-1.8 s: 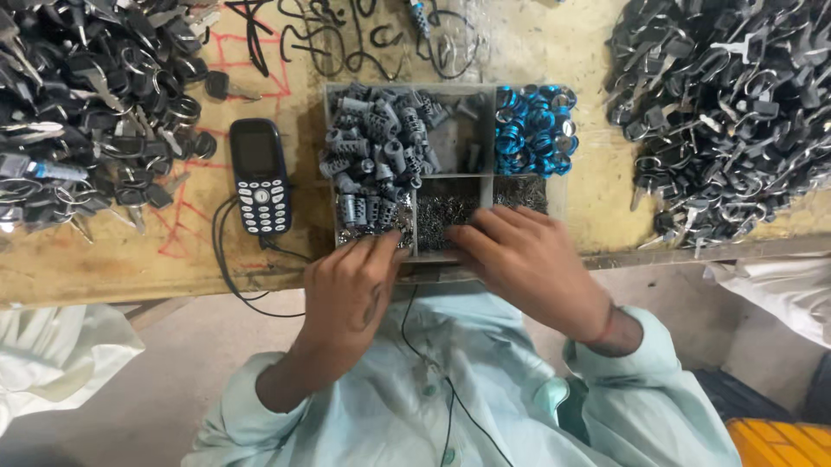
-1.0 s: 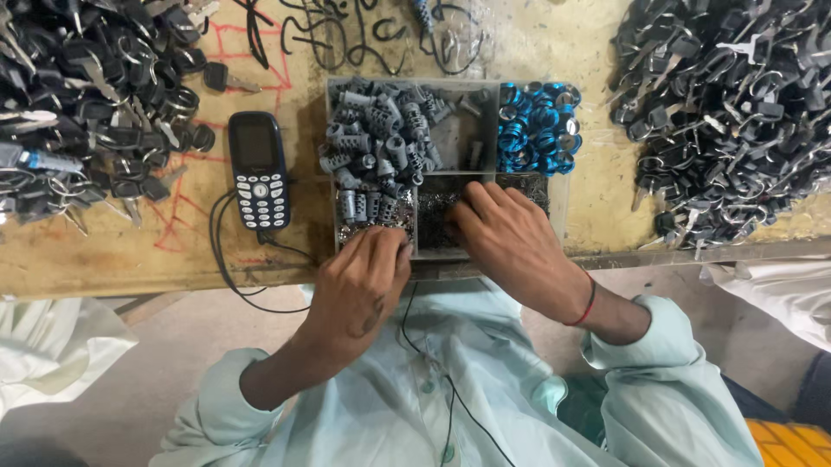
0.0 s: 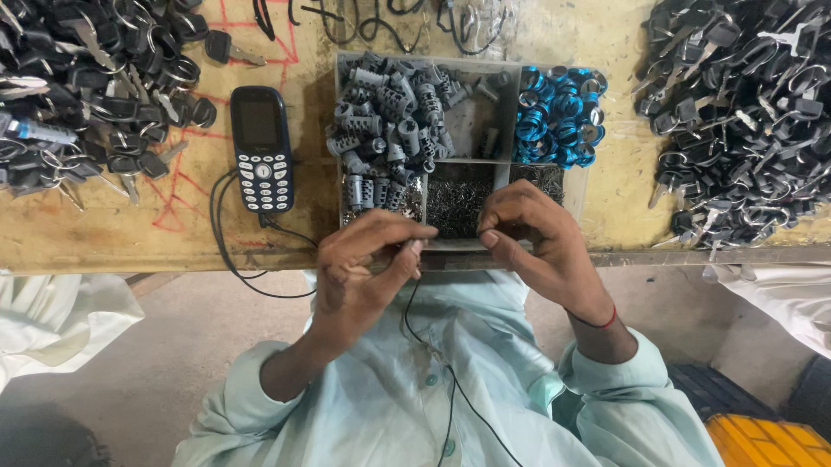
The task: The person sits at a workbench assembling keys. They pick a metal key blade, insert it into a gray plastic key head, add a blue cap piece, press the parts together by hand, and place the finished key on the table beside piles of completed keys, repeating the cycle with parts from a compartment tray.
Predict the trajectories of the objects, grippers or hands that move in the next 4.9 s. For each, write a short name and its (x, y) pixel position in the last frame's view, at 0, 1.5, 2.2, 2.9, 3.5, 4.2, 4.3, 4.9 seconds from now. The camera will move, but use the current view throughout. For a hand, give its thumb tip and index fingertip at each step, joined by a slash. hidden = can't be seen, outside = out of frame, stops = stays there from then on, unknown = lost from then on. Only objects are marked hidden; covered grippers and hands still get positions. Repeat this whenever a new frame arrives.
tiny silver metal piece: (422, 244) (482, 271) (463, 258) (481, 262) (469, 272) (473, 268) stops
left hand: (418, 247)/(430, 231) (466, 284)/(487, 272) (461, 259)/(461, 254) (474, 265)/(476, 257) (465, 279)/(472, 268) (471, 273)/(480, 267) (474, 275)/(480, 269) (466, 263)/(474, 259)
right hand: (486, 237)/(489, 228) (489, 282)/(494, 269) (527, 228)/(535, 217) (490, 274)/(497, 261) (483, 281)/(487, 259) (518, 135)/(520, 134) (521, 144)/(523, 145) (588, 148)/(583, 127)

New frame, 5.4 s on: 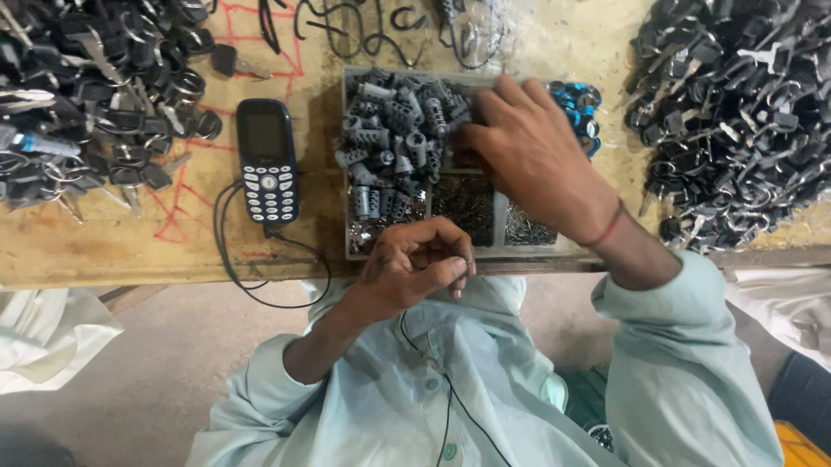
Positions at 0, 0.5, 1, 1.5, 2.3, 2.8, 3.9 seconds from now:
gray plastic lock cylinder: hidden (490, 255) (493, 269) (478, 271) (476, 250) (480, 254) (493, 263)
blue metal cap: hidden hidden hidden hidden hidden (559, 150) (504, 265)
left hand: (458, 265)/(465, 261) (452, 288)/(457, 283) (475, 277)/(469, 271) (472, 286)/(464, 279) (472, 259)/(469, 243) (473, 266)/(471, 250) (480, 274)/(478, 258)
right hand: (490, 152)/(467, 136) (493, 268)/(487, 236) (503, 259)/(487, 241) (510, 273)/(484, 259) (553, 149)/(570, 117) (552, 167)/(575, 146) (505, 281)/(520, 253)

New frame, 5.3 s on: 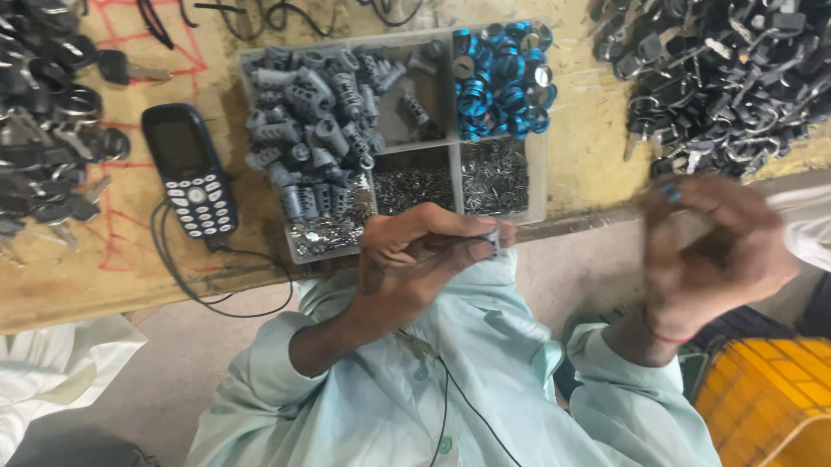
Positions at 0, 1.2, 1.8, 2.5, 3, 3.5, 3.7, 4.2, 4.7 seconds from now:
gray plastic lock cylinder: (491, 241) (460, 255) (479, 256) hidden hidden hidden hidden hidden hidden
blue metal cap: (670, 193) (585, 156) (491, 260) (464, 268) (441, 246) (444, 250) (443, 251) (470, 257) (468, 253)
black-headed keys on a ring: hidden hidden hidden hidden hidden (662, 130) (713, 124) (524, 252) (513, 259)
left hand: (480, 253)/(484, 236) (452, 264)/(458, 246) (472, 278)/(465, 273) (464, 276)/(464, 249) (442, 260)/(442, 229) (443, 264)/(446, 232) (441, 264)/(445, 234) (465, 263)/(468, 234) (452, 274)/(462, 243)
right hand: (648, 180)/(674, 164) (593, 168)/(596, 156) (508, 267)/(497, 247) (509, 237)/(511, 195) (635, 147)/(663, 123) (639, 119)/(654, 113) (731, 125)/(734, 133) (523, 240)/(539, 209) (518, 253)/(515, 232)

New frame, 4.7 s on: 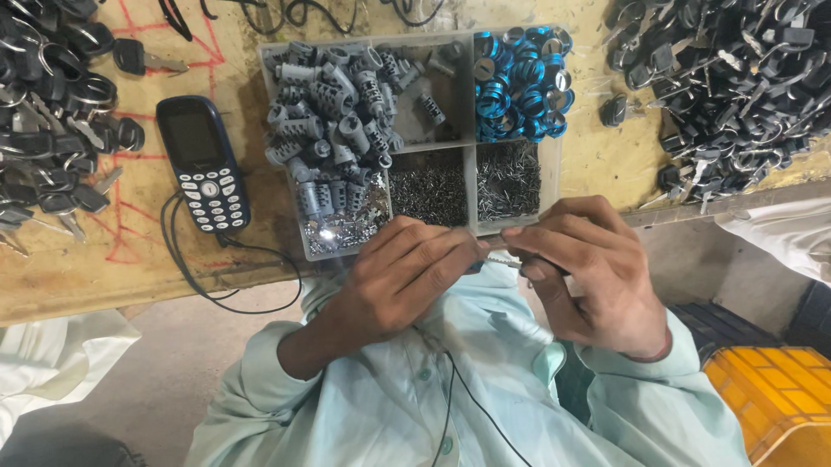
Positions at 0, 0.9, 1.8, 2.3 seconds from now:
gray plastic lock cylinder: hidden (456, 247) (438, 247) hidden
blue metal cap: (475, 254) (472, 247) (455, 247) (660, 217)
black-headed keys on a ring: (522, 261) (497, 244) (491, 246) (720, 228)
left hand: (458, 275)/(471, 244) (467, 265)/(464, 230) (454, 265)/(447, 229) (467, 261)/(473, 221)
right hand: (525, 255)/(525, 234) (516, 286)/(525, 244) (513, 276)/(523, 223) (731, 228)/(743, 204)

